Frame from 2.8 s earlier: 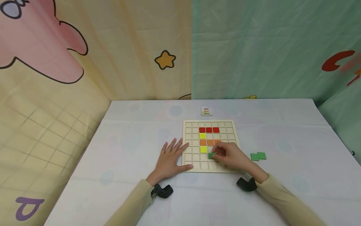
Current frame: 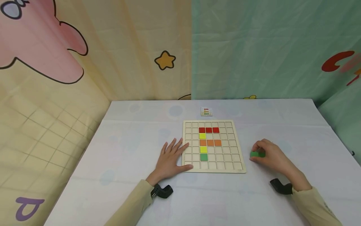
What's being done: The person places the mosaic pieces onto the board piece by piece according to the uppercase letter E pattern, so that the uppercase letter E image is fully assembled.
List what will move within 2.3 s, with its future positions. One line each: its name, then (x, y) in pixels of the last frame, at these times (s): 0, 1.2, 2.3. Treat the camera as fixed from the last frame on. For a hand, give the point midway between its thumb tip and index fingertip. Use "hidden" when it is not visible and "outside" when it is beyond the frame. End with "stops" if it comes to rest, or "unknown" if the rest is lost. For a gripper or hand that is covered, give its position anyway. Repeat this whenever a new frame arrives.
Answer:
green square mosaic tile: (254, 154) (215, 157) hidden
right hand: (252, 157) (216, 158) unknown

